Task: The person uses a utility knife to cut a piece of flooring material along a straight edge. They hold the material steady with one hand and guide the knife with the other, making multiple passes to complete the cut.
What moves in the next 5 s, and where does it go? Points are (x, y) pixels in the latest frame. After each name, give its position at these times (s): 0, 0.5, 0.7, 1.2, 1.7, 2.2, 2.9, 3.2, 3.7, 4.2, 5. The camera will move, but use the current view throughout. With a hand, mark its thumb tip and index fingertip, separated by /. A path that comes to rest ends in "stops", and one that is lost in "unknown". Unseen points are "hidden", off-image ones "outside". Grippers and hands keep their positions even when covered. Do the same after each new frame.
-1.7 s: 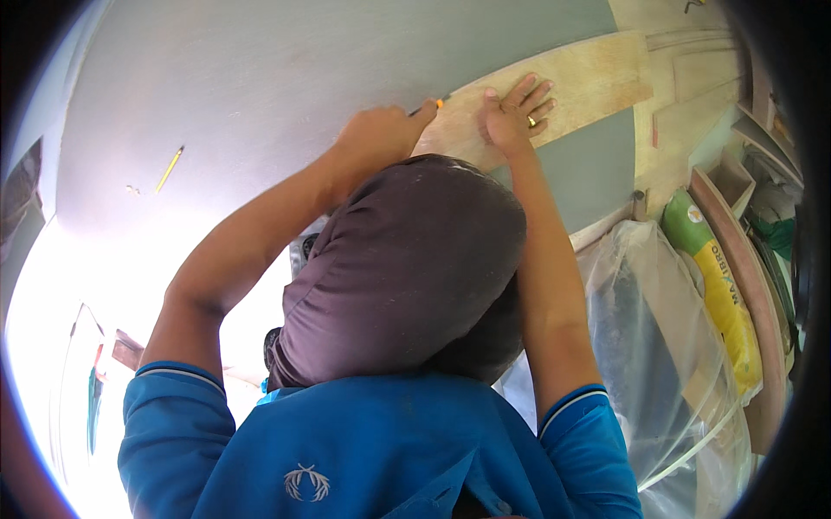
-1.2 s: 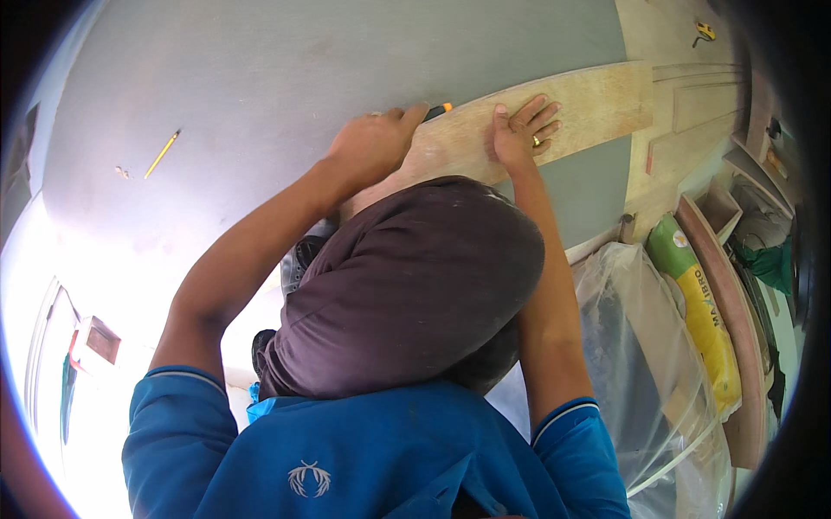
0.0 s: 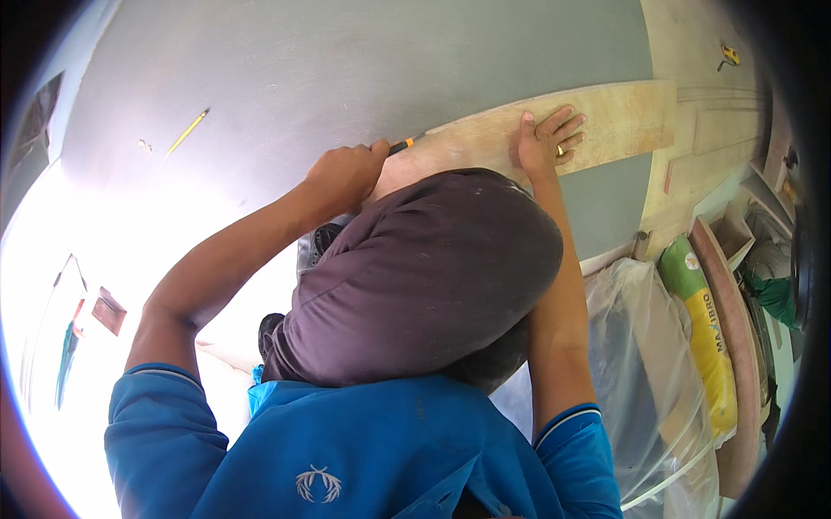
black and orange utility knife: (397, 147) (431, 130) (434, 132) (393, 149) (330, 182) (413, 140) (325, 185) (312, 188) (297, 203) (287, 200) (267, 191)
left hand: (372, 169)/(371, 159) (403, 152)/(402, 141) (407, 159)/(405, 142) (363, 175)/(366, 159) (308, 203)/(310, 190) (387, 163)/(388, 150) (307, 206)/(311, 192) (291, 210)/(292, 198) (283, 213)/(281, 204) (271, 220)/(269, 210) (262, 210)/(254, 203)
right hand: (522, 111)/(572, 111) (472, 128)/(559, 112) (472, 131)/(559, 116) (476, 129)/(559, 115) (475, 125)/(560, 113) (475, 127)/(561, 114) (480, 122)/(564, 113) (477, 124)/(561, 112) (474, 128)/(559, 115) unknown

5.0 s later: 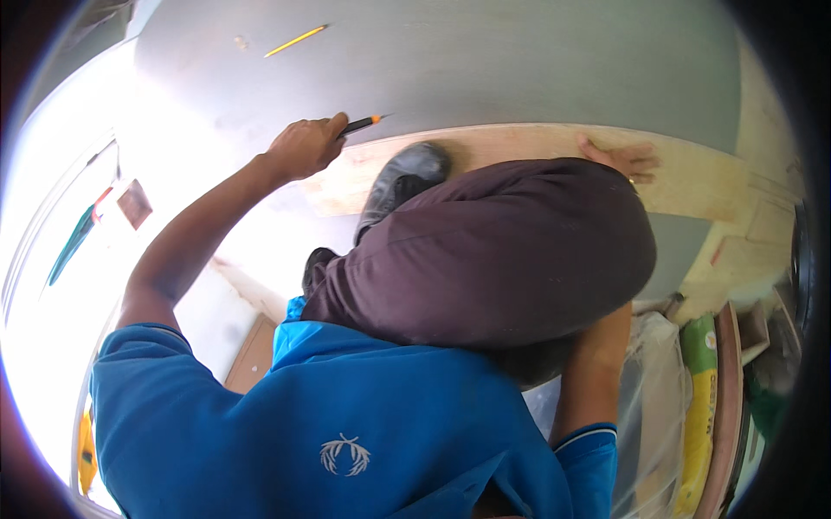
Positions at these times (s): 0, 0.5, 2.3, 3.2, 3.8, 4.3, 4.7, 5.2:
black and orange utility knife: (357, 126) (512, 126) (501, 101) (681, 130) (611, 119) (591, 121) (545, 125) (595, 119)
left hand: (346, 142)/(339, 133) (480, 134)/(484, 125) (486, 114)/(486, 98) (659, 129)/(680, 130) (588, 128)/(617, 120) (565, 132)/(594, 122) (524, 147)/(548, 122) (560, 131)/(594, 115)
right hand: (577, 137)/(651, 151) (575, 135)/(648, 152) (628, 156)/(687, 169) (619, 149)/(682, 165) (622, 149)/(683, 166) stops

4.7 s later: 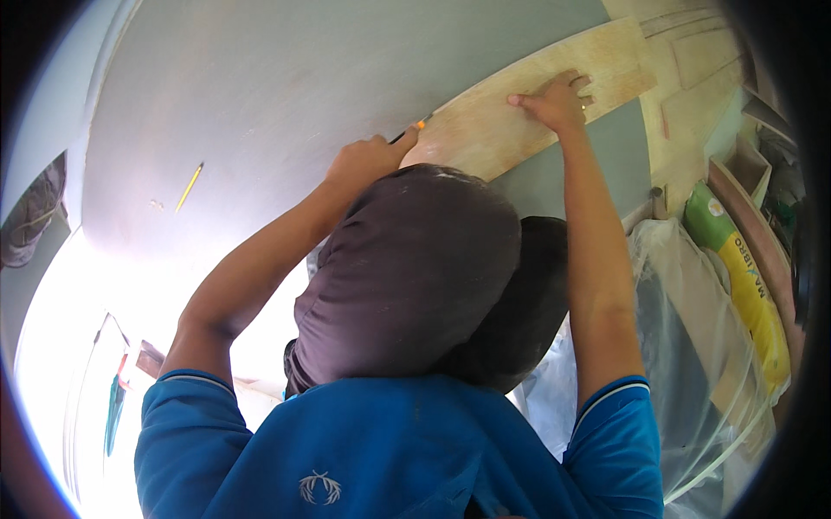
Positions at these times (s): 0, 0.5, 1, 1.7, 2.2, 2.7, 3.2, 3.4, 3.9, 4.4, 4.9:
black and orange utility knife: (408, 132) (443, 96) (463, 92) (379, 155) (420, 118) (403, 133) (342, 185) (343, 185) (348, 182) (294, 234) (279, 250)
left hand: (400, 165)/(410, 128) (418, 131)/(442, 93) (447, 119)/(472, 90) (378, 195)/(384, 152) (401, 145)/(425, 112) (389, 165)/(412, 127) (328, 214)/(350, 179) (330, 218)/(352, 180) (329, 208)/(351, 178) (280, 255)/(298, 228) (269, 271)/(282, 245)
right hand: (508, 101)/(578, 72) (511, 100)/(579, 73) (507, 101)/(578, 74) (511, 99)/(574, 69) (459, 141)/(523, 86) (461, 142)/(525, 86) (465, 143)/(527, 89) (464, 138)/(528, 87) (461, 138)/(533, 91) (463, 135)/(534, 88) (458, 136)/(527, 86)

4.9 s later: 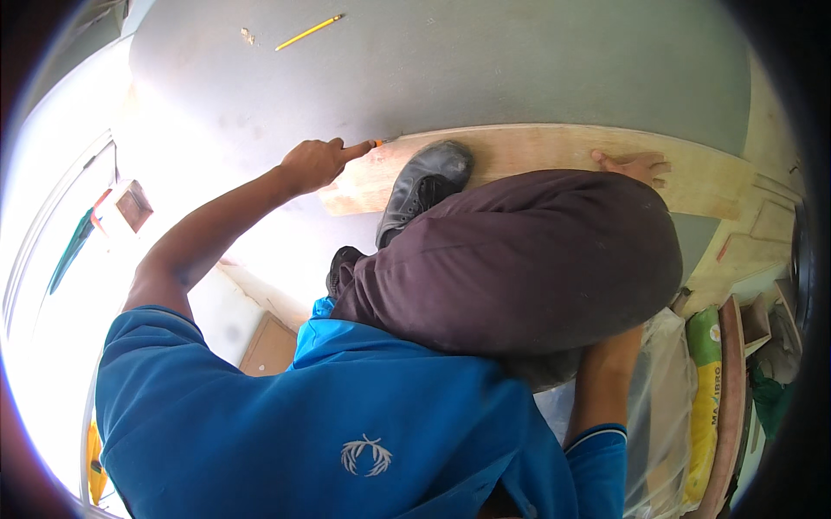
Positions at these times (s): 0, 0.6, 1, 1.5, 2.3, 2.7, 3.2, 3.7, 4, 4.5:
black and orange utility knife: (365, 145) (388, 136) (387, 137) (314, 151) (388, 135) (382, 138) (366, 137) (526, 69) (728, 131) (737, 151)
left hand: (342, 161)/(371, 142) (367, 152)/(395, 131) (368, 150)/(397, 133) (297, 170)/(322, 144) (368, 154)/(393, 133) (364, 155)/(388, 136) (338, 159)/(368, 135) (500, 82)/(540, 59) (716, 125)/(732, 127) (725, 146)/(735, 147)

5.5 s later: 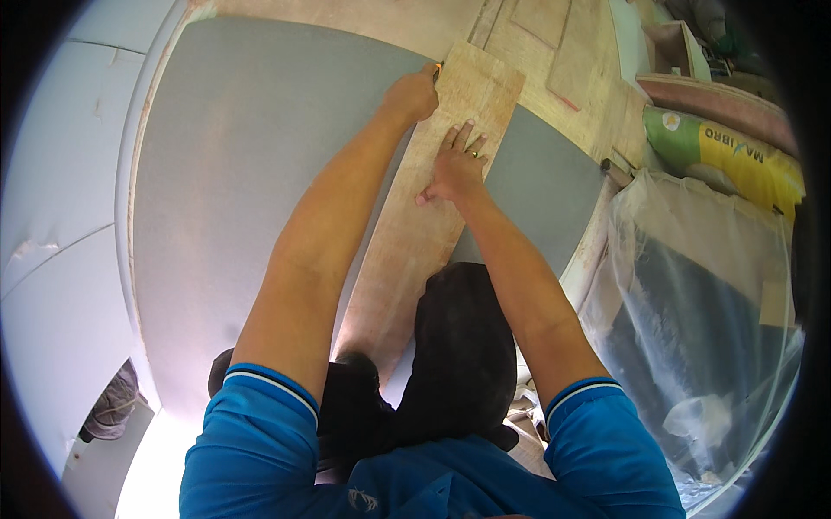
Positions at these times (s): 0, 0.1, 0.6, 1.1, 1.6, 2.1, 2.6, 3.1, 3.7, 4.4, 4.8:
black and orange utility knife: (434, 73) (437, 70) (417, 110) (434, 58) (423, 104) (392, 177) (391, 171) (354, 263) (364, 252) (340, 329) (341, 329)
left hand: (426, 90)/(430, 70) (428, 90)/(435, 71) (409, 135)/(413, 110) (426, 77)/(429, 59) (416, 130)/(423, 102) (384, 200)/(392, 172) (383, 205)/(390, 171) (347, 284)/(361, 257) (358, 284)/(366, 249) (349, 350)/(342, 324) (348, 351)/(346, 323)

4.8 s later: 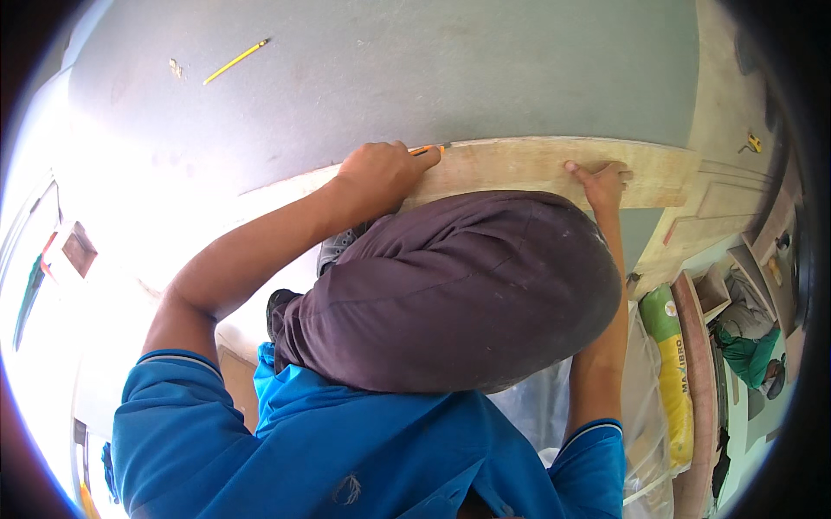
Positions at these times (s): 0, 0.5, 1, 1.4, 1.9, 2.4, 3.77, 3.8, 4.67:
black and orange utility knife: (426, 151) (346, 170) (300, 186) (307, 170) (385, 68) (381, 43) (635, 85) (653, 96) (684, 147)
left hand: (406, 177)/(436, 151) (325, 188)/(355, 167) (279, 203)/(305, 181) (289, 187)/(321, 162) (381, 88)/(378, 71) (381, 65)/(376, 59) (620, 85)/(627, 74) (640, 97)/(646, 87) (671, 147)/(678, 144)
right hand: (566, 165)/(625, 166) (571, 167)/(628, 170) (573, 164)/(626, 168) (577, 173)/(613, 172) (588, 161)/(606, 164) (659, 112)/(688, 117) (678, 160)/(689, 159) stops

